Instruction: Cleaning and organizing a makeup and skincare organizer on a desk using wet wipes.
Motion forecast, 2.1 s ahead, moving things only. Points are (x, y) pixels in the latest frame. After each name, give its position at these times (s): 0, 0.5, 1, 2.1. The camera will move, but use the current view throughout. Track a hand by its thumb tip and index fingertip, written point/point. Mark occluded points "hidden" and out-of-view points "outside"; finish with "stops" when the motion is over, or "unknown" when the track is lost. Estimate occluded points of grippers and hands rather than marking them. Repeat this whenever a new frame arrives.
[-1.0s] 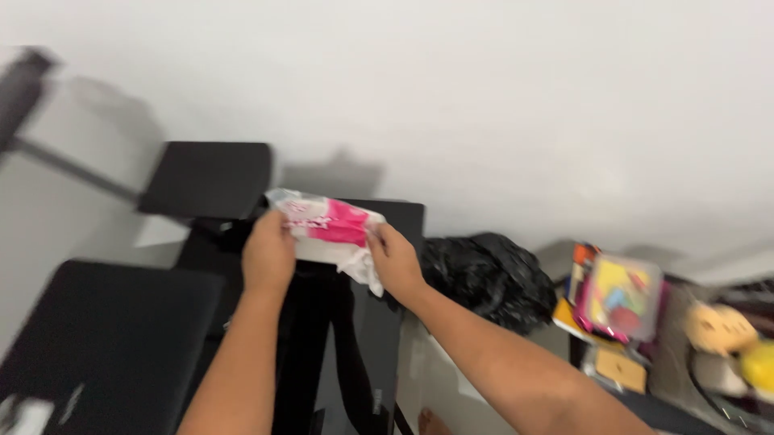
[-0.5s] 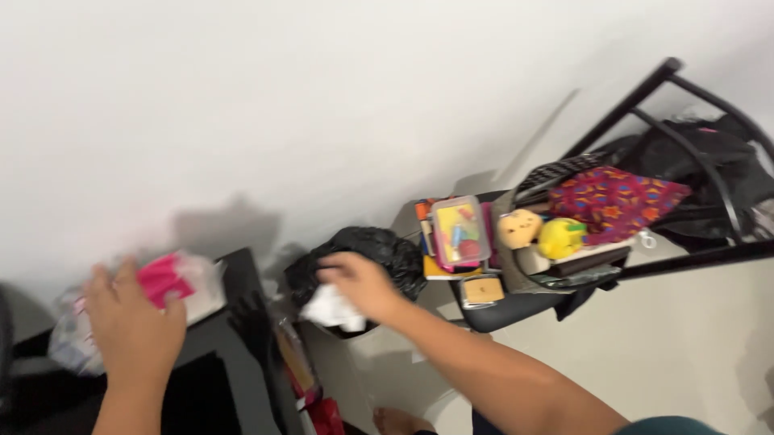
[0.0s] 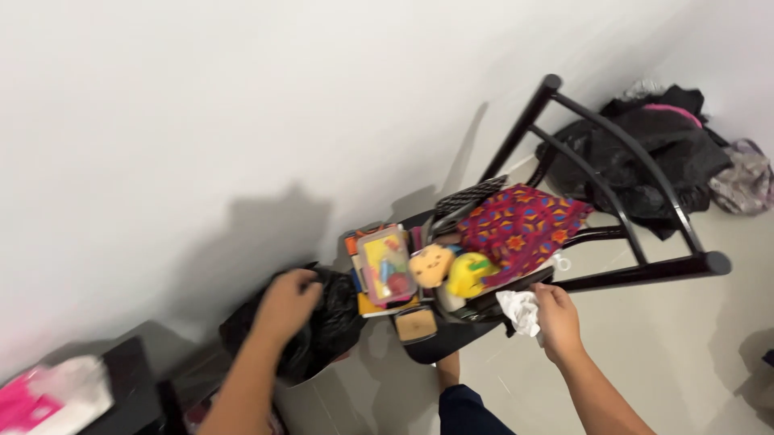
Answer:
crumpled white wet wipe: (519, 312) (560, 308) (480, 325) hidden
orange cat plush toy: (431, 265) (446, 251) (438, 247) hidden
left hand: (318, 288)/(313, 278) (456, 268)/(423, 244) (445, 263)/(408, 242) unknown
right hand: (541, 287)/(532, 288) (572, 283)/(564, 293) (468, 303)/(467, 250) unknown

